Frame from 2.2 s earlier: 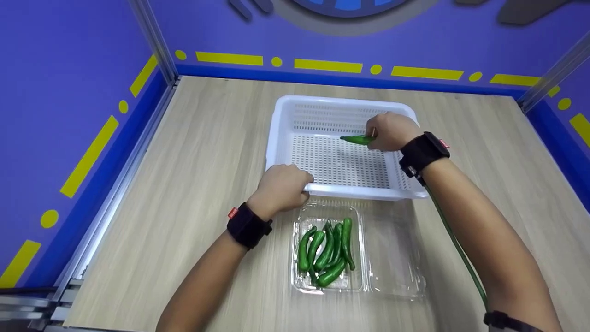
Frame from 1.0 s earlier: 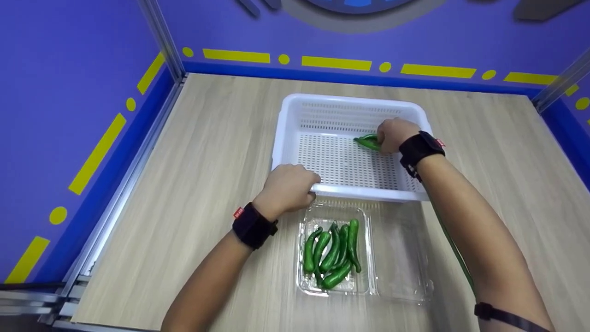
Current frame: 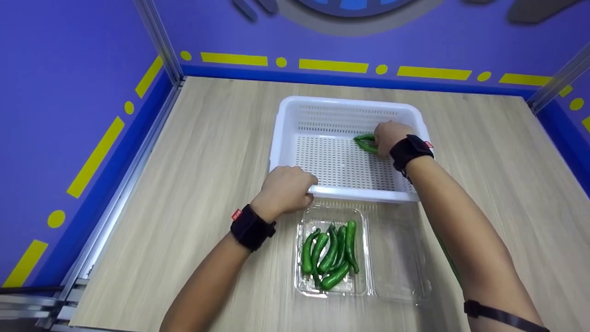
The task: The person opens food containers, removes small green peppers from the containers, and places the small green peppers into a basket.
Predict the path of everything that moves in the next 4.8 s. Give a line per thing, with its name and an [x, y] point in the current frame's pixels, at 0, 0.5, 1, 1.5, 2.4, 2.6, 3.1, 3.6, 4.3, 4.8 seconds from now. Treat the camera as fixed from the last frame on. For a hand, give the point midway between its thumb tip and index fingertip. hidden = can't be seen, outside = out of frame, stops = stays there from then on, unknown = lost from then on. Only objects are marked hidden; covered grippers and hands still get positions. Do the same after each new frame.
right hand: [387, 152] [390, 152] [384, 150] [380, 142] [369, 148] [365, 154] [352, 189] [340, 237] [332, 254] [333, 250]

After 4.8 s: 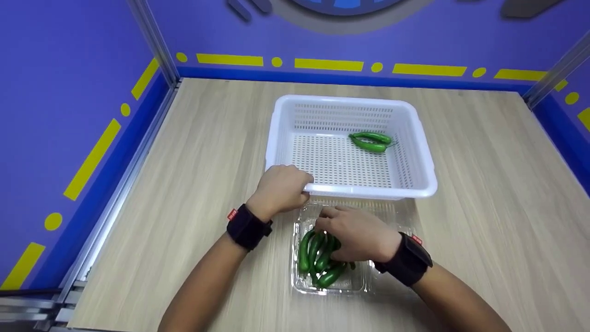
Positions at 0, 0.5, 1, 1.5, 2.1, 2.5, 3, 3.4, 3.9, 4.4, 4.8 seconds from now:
small green pepper: [313, 251] [314, 250] [315, 251] [317, 251] [318, 251] [321, 250] [322, 244] [334, 224] [354, 195] [372, 159] [378, 150]
right hand: [329, 247] [329, 245] [330, 245] [332, 244] [332, 242] [334, 239] [338, 236] [349, 223] [371, 198] [390, 168] [398, 158]

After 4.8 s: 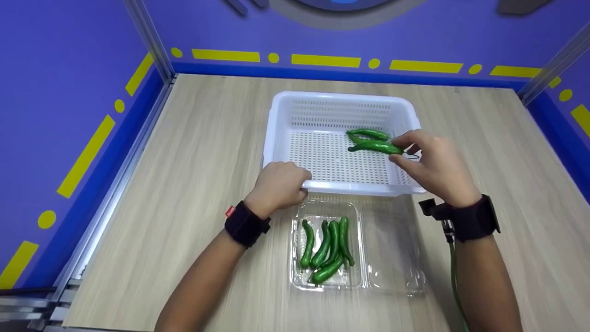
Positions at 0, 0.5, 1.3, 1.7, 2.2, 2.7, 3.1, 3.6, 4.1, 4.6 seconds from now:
small green pepper: [376, 147] [376, 137] [368, 143] [365, 145] [362, 148] stops
right hand: [396, 155] [393, 146] [382, 147] [378, 151] [381, 155] [381, 155] [381, 154] [376, 148] [375, 144] [370, 153]

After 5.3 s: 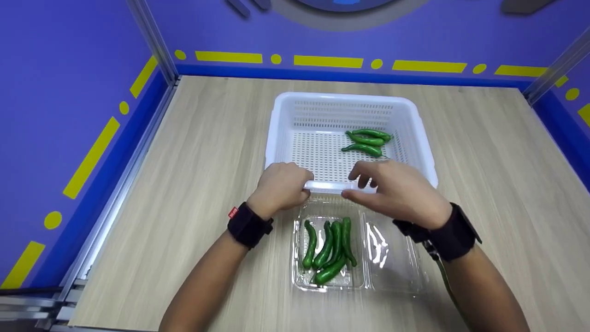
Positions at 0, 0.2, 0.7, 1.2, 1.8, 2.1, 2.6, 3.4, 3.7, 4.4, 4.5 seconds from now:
small green pepper: [327, 246] [327, 246] [327, 246] [327, 246] [325, 245] [324, 245] [324, 243] [326, 238] [323, 231] stops
right hand: [351, 192] [343, 206] [327, 239] [317, 243] [329, 246] [333, 243] [334, 241] [332, 239] [329, 238] [326, 232] [327, 232]

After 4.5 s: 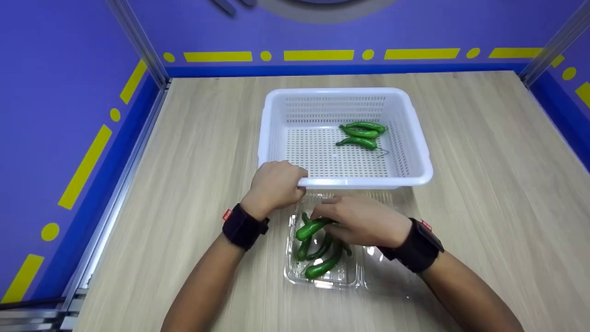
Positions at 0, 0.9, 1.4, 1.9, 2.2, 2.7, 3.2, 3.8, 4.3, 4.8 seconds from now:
small green pepper: [318, 224] [320, 221] [322, 219] [322, 218] [321, 219] [326, 207] [335, 183] [342, 166] [347, 151] [354, 135]
right hand: [323, 229] [327, 227] [328, 224] [329, 223] [328, 224] [332, 211] [342, 189] [349, 174] [354, 160] [360, 143]

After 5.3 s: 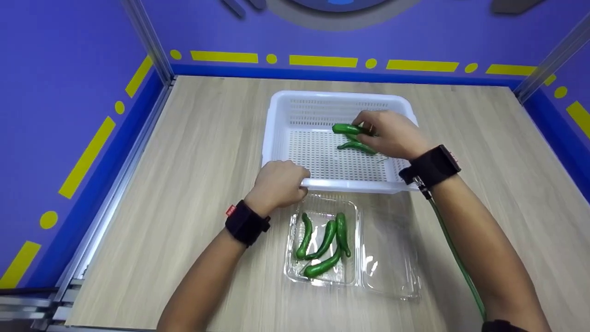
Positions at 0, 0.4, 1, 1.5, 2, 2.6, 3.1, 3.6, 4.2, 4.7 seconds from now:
small green pepper: [354, 129] [353, 129] [355, 135] [360, 145] [363, 145] stops
right hand: [358, 138] [357, 138] [356, 143] [368, 152] [371, 155] [376, 157] [374, 156] [373, 149] [376, 140] [371, 143]

